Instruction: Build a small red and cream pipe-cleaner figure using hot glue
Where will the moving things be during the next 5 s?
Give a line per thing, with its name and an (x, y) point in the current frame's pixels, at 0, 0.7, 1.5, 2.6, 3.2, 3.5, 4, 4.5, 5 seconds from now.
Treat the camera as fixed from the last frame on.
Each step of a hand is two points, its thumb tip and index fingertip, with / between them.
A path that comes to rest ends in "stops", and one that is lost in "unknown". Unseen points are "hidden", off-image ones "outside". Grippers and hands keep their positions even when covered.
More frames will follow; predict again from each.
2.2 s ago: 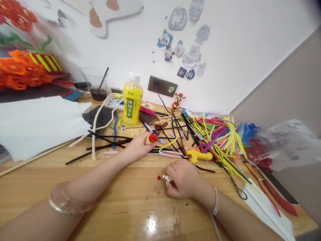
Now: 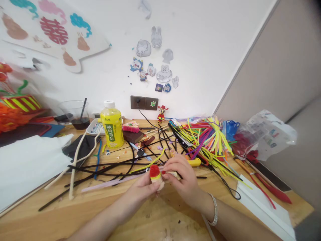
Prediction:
red and cream pipe-cleaner figure: (156, 177) (156, 170) (157, 172) (156, 171) (157, 176) (160, 174) stops
left hand: (162, 182)/(162, 182) (156, 175)/(161, 168) (160, 172)/(162, 171) (162, 175)/(162, 172) (163, 178)/(163, 176) (164, 179)/(163, 174) (163, 177)/(160, 178) (162, 176)/(159, 175) (161, 178)/(160, 177)
right hand: (165, 174)/(163, 173) (165, 171)/(162, 170) (163, 175)/(160, 175) (160, 176)/(157, 175) (163, 171)/(156, 166) (161, 177)/(156, 170) (161, 179)/(160, 173) (163, 174)/(161, 168) (166, 173)/(164, 171)

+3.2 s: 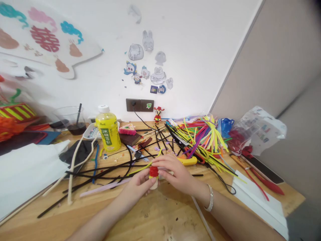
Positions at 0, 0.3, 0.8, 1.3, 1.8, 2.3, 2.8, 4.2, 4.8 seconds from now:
left hand: (159, 178)/(160, 176) (160, 179)/(160, 174) (160, 177)/(157, 178) (159, 177)/(156, 176) (157, 178)/(157, 178) (156, 176)/(158, 178) (157, 177)/(158, 181) (157, 178)/(159, 181) (157, 174)/(155, 170)
right hand: (159, 172)/(152, 167) (157, 177)/(152, 171) (157, 180)/(156, 174) (160, 175)/(157, 168) (161, 174)/(160, 171) (161, 182)/(156, 171) (160, 183)/(156, 175) (165, 178)/(152, 173) (162, 169)/(160, 163)

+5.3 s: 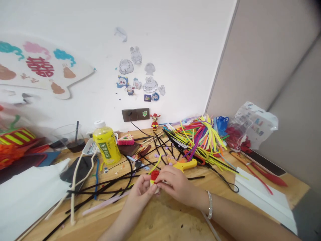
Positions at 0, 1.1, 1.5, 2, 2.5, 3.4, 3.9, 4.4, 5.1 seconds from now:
small red pipe-cleaner piece: (155, 182) (157, 182) (157, 181) (157, 181) (156, 182) (160, 200) stops
yellow hot glue gun: (184, 165) (184, 165) (184, 165) (184, 165) (184, 165) (177, 165) (181, 164) (178, 171) (179, 173)
left hand: (157, 184)/(154, 182) (156, 182)/(154, 182) (157, 183)/(155, 182) (157, 182)/(154, 181) (157, 181)/(154, 181) (152, 176)/(148, 171) (153, 177)/(150, 176) (154, 177)/(152, 177) (155, 177)/(153, 181)
right hand: (158, 184)/(155, 185) (159, 182)/(156, 183) (158, 183)/(156, 185) (158, 182)/(156, 182) (157, 182)/(157, 184) (183, 166)/(176, 159) (180, 166)/(177, 163) (177, 175)/(179, 174) (180, 180)/(184, 180)

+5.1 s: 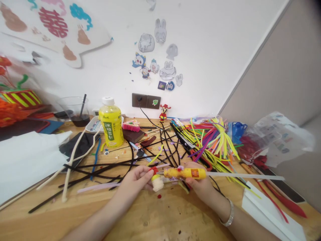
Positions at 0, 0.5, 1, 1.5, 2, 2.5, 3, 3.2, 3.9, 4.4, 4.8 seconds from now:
red and cream pipe-cleaner figure: (156, 179) (156, 180) (156, 180) (156, 180) (156, 180) (156, 181) (153, 177) (153, 177) (153, 178) (156, 181) (159, 186)
small red pipe-cleaner piece: (160, 196) (160, 196) (160, 196) (160, 196) (160, 196) (160, 196) (160, 196) (160, 196) (162, 188) (164, 182) (163, 184)
yellow hot glue gun: (187, 173) (187, 180) (188, 181) (189, 175) (188, 175) (187, 178) (189, 168) (185, 162) (190, 165) stops
left hand: (158, 171)/(155, 175) (157, 170)/(155, 176) (158, 170)/(155, 175) (158, 170)/(154, 176) (157, 170)/(154, 175) (157, 171)/(154, 174) (154, 168)/(152, 171) (155, 167)/(151, 171) (155, 170)/(152, 172) (157, 172)/(153, 176) (162, 179)/(156, 182)
right hand: (187, 181)/(188, 181) (186, 193)/(185, 184) (188, 195)/(186, 184) (188, 183)/(191, 183) (188, 183)/(189, 182) (186, 188)/(187, 182) (184, 169)/(188, 164) (189, 161)/(185, 156) (157, 197)/(158, 197) (165, 182)/(165, 184) (164, 184)/(163, 185)

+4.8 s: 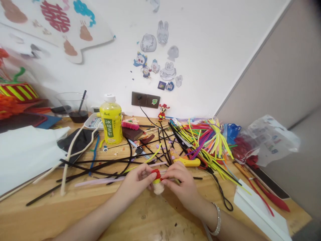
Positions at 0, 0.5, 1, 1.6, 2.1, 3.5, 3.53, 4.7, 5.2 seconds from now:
red and cream pipe-cleaner figure: (157, 181) (157, 182) (158, 183) (158, 185) (158, 186) (147, 172) (146, 170) (156, 169) (159, 173)
white lighter: hidden hidden hidden hidden hidden hidden hidden (179, 167) (187, 178)
small red pipe-cleaner piece: (161, 179) (161, 181) (161, 182) (160, 183) (160, 184) hidden hidden (161, 168) (166, 173)
left hand: (161, 175)/(154, 178) (161, 176)/(154, 178) (161, 176)/(154, 178) (161, 178)/(155, 179) (162, 178)/(155, 180) (152, 163)/(149, 159) (152, 164)/(148, 158) (162, 175)/(156, 155) (158, 181)/(162, 159)
right hand: (162, 180)/(161, 181) (162, 183)/(160, 181) (162, 182)/(162, 184) (163, 185)/(160, 185) (164, 185)/(160, 186) (246, 141)/(240, 138) (249, 142)/(243, 139) (173, 169)/(169, 168) (179, 177)/(184, 185)

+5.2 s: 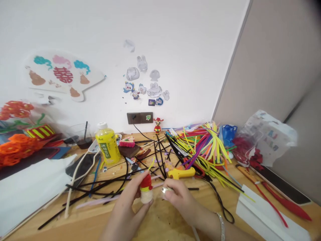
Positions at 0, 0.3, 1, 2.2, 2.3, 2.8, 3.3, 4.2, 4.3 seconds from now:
red and cream pipe-cleaner figure: (146, 189) (150, 194) (151, 195) (151, 195) (151, 195) (147, 189) (143, 185) (145, 189) (144, 190)
small red pipe-cleaner piece: (150, 187) (155, 193) (155, 193) (155, 194) (156, 194) (149, 188) (144, 184) (146, 191) (145, 191)
left hand: (147, 196)/(148, 174) (149, 201)/(153, 180) (149, 202)/(153, 180) (149, 204)/(154, 180) (149, 204)/(153, 180) (151, 198)/(147, 176) (149, 192)/(144, 172) (147, 190)/(146, 178) (147, 190)/(147, 178)
right hand: (164, 190)/(170, 198) (163, 195)/(168, 202) (161, 197)/(160, 206) (160, 195)/(157, 203) (160, 196)/(156, 203) (157, 197)/(162, 197) (158, 199)/(164, 198) (158, 201)/(163, 199) (158, 202)/(162, 200)

